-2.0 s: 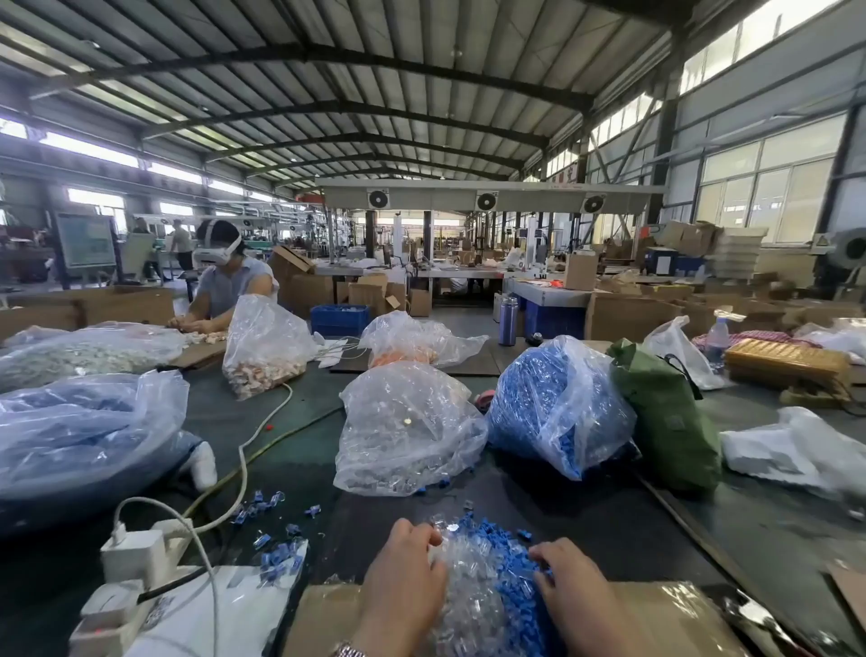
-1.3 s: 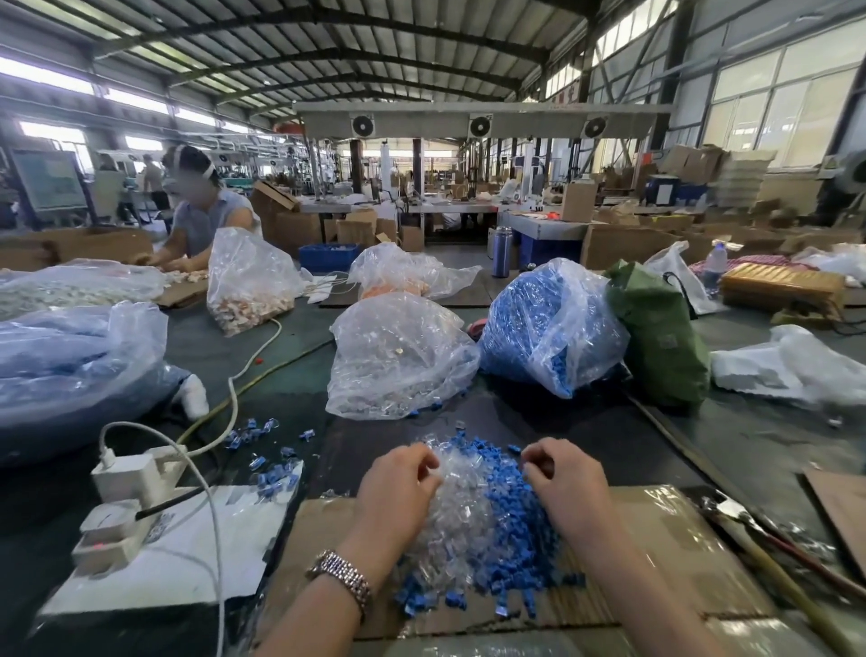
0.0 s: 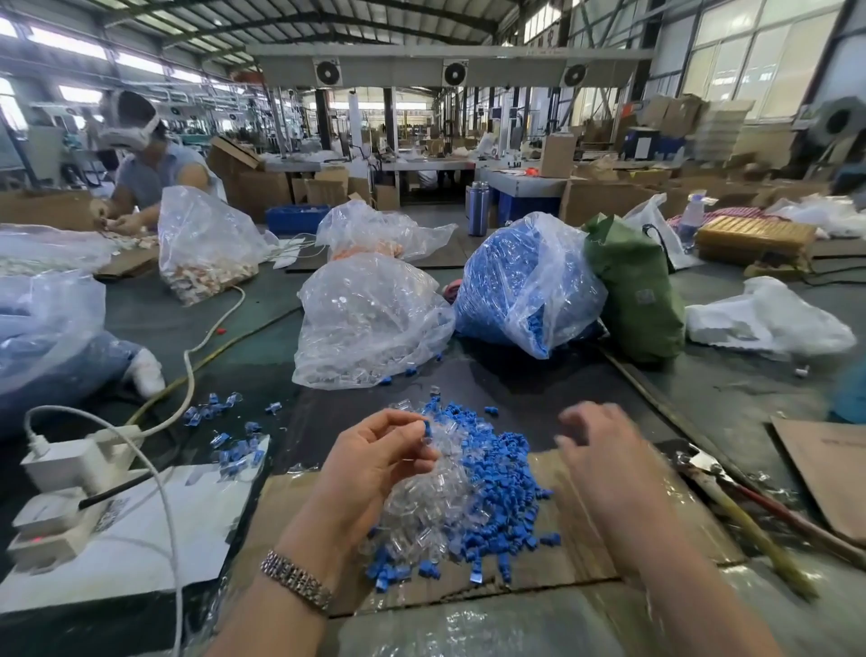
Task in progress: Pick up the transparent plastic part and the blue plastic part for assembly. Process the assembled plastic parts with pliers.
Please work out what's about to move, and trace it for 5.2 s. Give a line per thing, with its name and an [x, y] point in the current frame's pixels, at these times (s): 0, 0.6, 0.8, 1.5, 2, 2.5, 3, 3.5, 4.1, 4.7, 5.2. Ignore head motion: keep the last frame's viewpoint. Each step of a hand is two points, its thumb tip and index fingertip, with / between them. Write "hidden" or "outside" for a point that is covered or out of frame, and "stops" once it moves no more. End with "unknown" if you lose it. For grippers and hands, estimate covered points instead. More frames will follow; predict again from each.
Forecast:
pliers with red and taped handles: [741, 504] [656, 444] [538, 434] [570, 488] [570, 488] [570, 488] [541, 478] [523, 473] [456, 490] [440, 503] [454, 480]
small blue and clear plastic part: [426, 429] [405, 420] [410, 424] [420, 435] [428, 443] [420, 449] [417, 450] [415, 445] [388, 425] [402, 449] [336, 438]
left hand: [421, 430]/[426, 428] [402, 424]/[408, 421] [406, 426]/[412, 423] [426, 441]/[434, 437] [413, 456]/[427, 446] [418, 464]/[426, 447] [419, 462]/[426, 444] [413, 460]/[422, 441] [394, 438]/[400, 418] [405, 457]/[409, 436] [342, 445]/[342, 433]
right hand: [558, 436]/[562, 417] [638, 467]/[645, 446] [522, 452]/[528, 431] [412, 436]/[420, 425] [445, 437]/[446, 434] [433, 445]/[430, 447] [461, 440]/[463, 422] [523, 503]/[542, 482] [450, 504]/[462, 532] [419, 497]/[428, 528] [440, 498]/[457, 514]

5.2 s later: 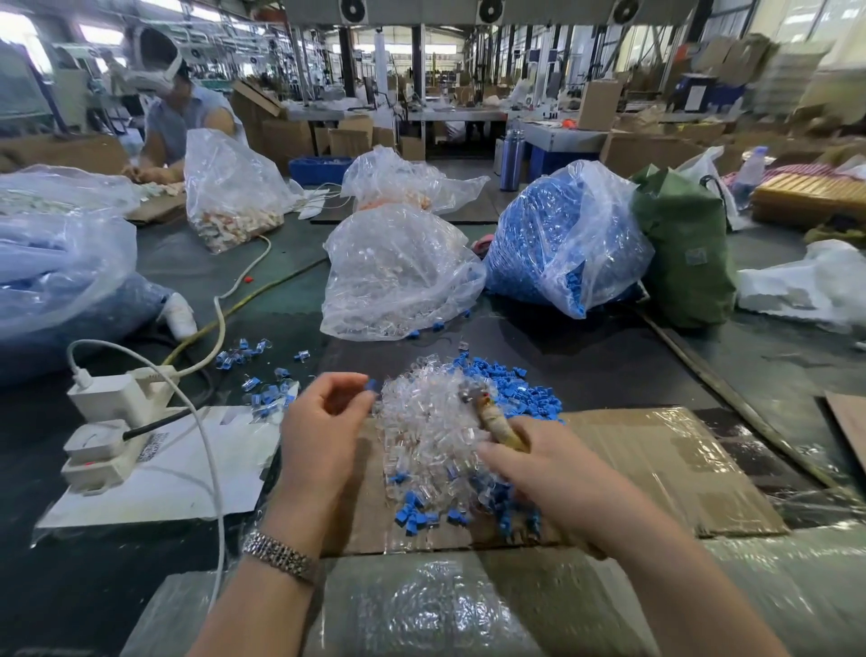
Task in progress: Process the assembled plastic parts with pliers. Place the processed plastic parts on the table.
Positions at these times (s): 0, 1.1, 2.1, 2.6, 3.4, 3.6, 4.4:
pliers with red and taped handles: [502, 431] [647, 460] [647, 460] [647, 460] [572, 407] [546, 407] [484, 447]
small blue and clear plastic part: [371, 385] [224, 413] stops
small blue and clear plastic part: hidden hidden [464, 413] [462, 415] [442, 401] [432, 389] [439, 402]
left hand: [372, 394]/[373, 382] [405, 447]/[410, 445] [444, 421]/[464, 414] [460, 424]/[466, 413] [436, 419]/[444, 404] [425, 404]/[436, 391] [439, 412]/[438, 395]
right hand: [472, 451]/[489, 468] [523, 426]/[514, 421] [471, 407]/[472, 408] [467, 412]/[468, 417] [564, 425]/[580, 424] [516, 422]/[533, 449] [452, 458]/[468, 481]

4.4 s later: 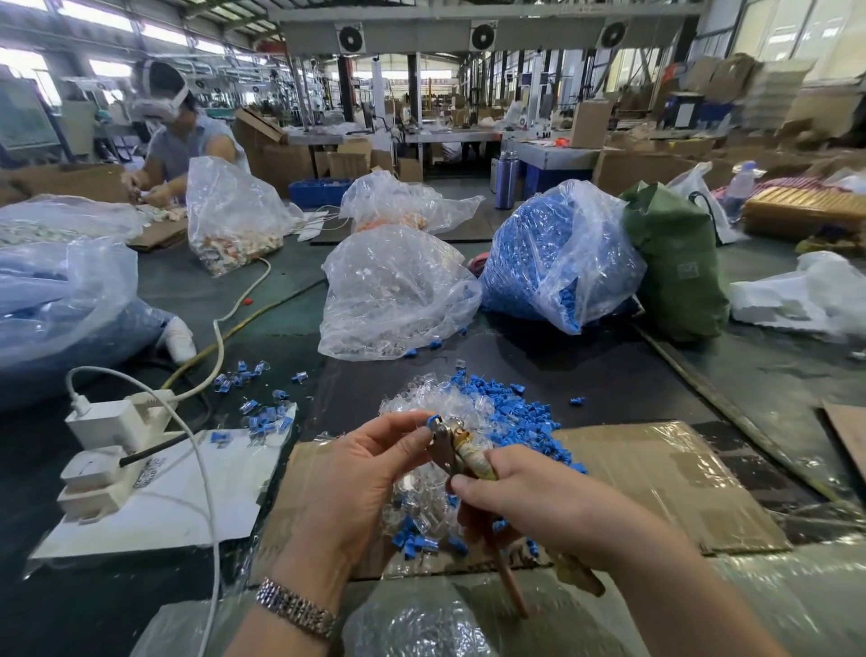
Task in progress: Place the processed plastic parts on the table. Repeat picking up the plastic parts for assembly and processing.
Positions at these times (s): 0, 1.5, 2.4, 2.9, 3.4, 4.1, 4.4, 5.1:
pliers with red and taped handles: [476, 469] [606, 461] [606, 461] [606, 461] [606, 461] [606, 461] [606, 461] [576, 411]
small blue and clear plastic part: hidden hidden hidden [445, 435] [449, 428] [454, 444] [456, 450] [440, 424]
left hand: [433, 433]/[434, 416] [411, 463]/[412, 448] [428, 432]/[436, 423] [439, 438]/[450, 437] [439, 434]/[452, 434] [450, 457]/[459, 445] [449, 456]/[458, 441] [430, 439]/[440, 425]
right hand: [448, 480]/[464, 502] [518, 454]/[528, 448] [504, 418]/[490, 416] [453, 438]/[441, 431] [452, 428]/[448, 417] [457, 438]/[454, 439] [461, 442]/[452, 436] [568, 433]/[582, 448]

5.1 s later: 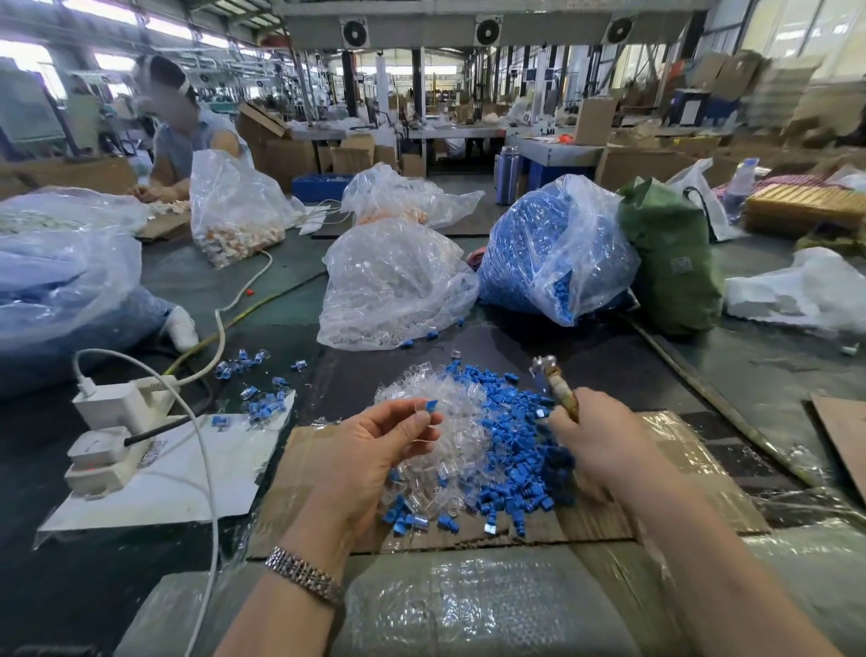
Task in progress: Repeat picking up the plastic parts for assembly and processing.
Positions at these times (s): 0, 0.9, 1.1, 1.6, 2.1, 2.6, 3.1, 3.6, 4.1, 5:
pliers with red and taped handles: [563, 396] [464, 471] [464, 461] [551, 434] [538, 439] [614, 499] stops
small blue and clear plastic part: [430, 405] [423, 414] [418, 402] [329, 390] stops
left hand: [422, 421]/[432, 408] [419, 423]/[426, 406] [413, 412]/[418, 396] [380, 463]/[393, 453] [415, 465]/[418, 449] [435, 447]/[424, 453] [425, 421]/[414, 437] [444, 453]/[443, 425] [455, 451]/[432, 371] [452, 454]/[462, 434]
right hand: [558, 418]/[571, 434] [437, 457]/[460, 490] [436, 452]/[460, 486] [541, 437]/[575, 427] [530, 429]/[535, 414] [503, 452]/[493, 442] [522, 452]/[508, 451] [488, 410]/[482, 411] [451, 423]/[450, 427] [459, 437]/[458, 443]

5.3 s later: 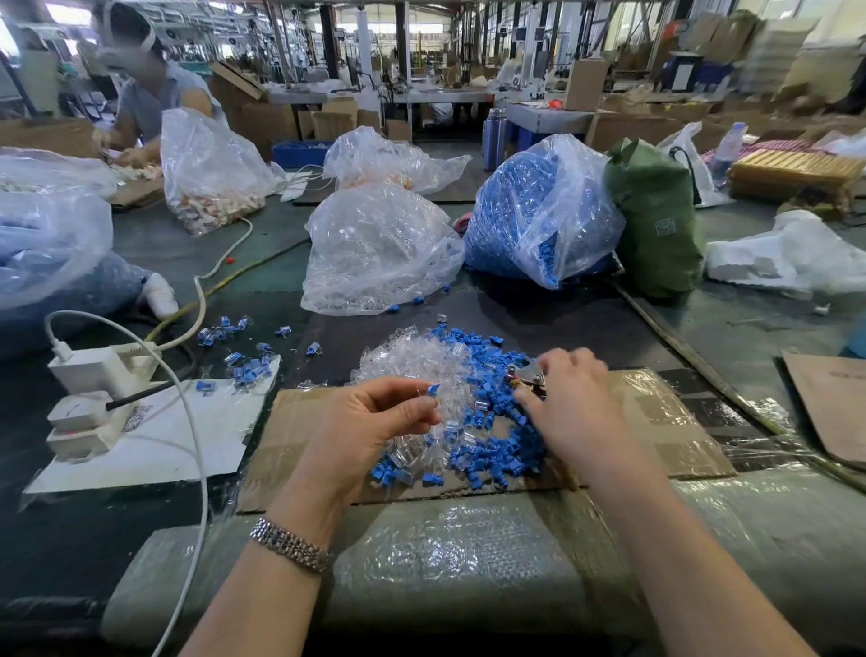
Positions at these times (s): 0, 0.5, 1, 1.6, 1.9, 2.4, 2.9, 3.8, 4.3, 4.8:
pliers with red and taped handles: [532, 383] [544, 366] [456, 410] [451, 418] [512, 388] [579, 396] [608, 414] stops
small blue and clear plastic part: [433, 390] [416, 376] [409, 371] [414, 376] [341, 362] [324, 372] stops
left hand: [431, 403]/[435, 387] [415, 392]/[422, 377] [408, 385]/[413, 367] [412, 388]/[417, 373] [344, 372]/[337, 356] [369, 456]/[380, 442] [380, 417]/[374, 414] [416, 409]/[420, 392] [414, 399]/[428, 390] [423, 399]/[439, 395]
right hand: [513, 387]/[539, 368] [545, 385]/[554, 400] [446, 425]/[460, 444] [424, 416]/[451, 452] [492, 397]/[514, 418] [567, 405]/[609, 401] [518, 432]/[525, 429] [507, 426]/[508, 425] [450, 376]/[448, 376] [440, 390]/[439, 394]

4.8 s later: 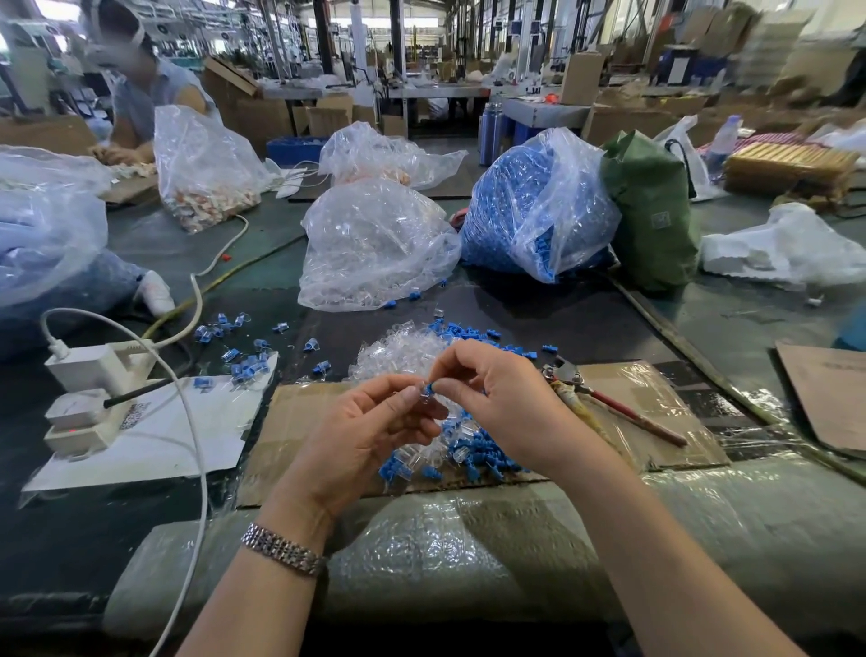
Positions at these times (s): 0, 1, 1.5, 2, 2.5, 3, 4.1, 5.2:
pliers with red and taped handles: [595, 404] [571, 380] [461, 409] [449, 414] [445, 405] [568, 381] [555, 376] [555, 376]
small blue and clear plastic part: [428, 392] [415, 378] [400, 368] [407, 372] [404, 372] hidden hidden hidden
left hand: [418, 392]/[433, 388] [404, 393]/[415, 377] [399, 374]/[402, 363] [402, 387]/[411, 368] [400, 386]/[405, 369] [347, 394]/[356, 380] [402, 423]/[397, 423] [418, 389]/[429, 386]
right hand: [434, 384]/[433, 388] [566, 395]/[588, 402] [444, 427]/[458, 448] [429, 423]/[442, 446] [418, 409]/[442, 445] [555, 392]/[592, 392] [544, 427]/[544, 431] [438, 376]/[436, 378]

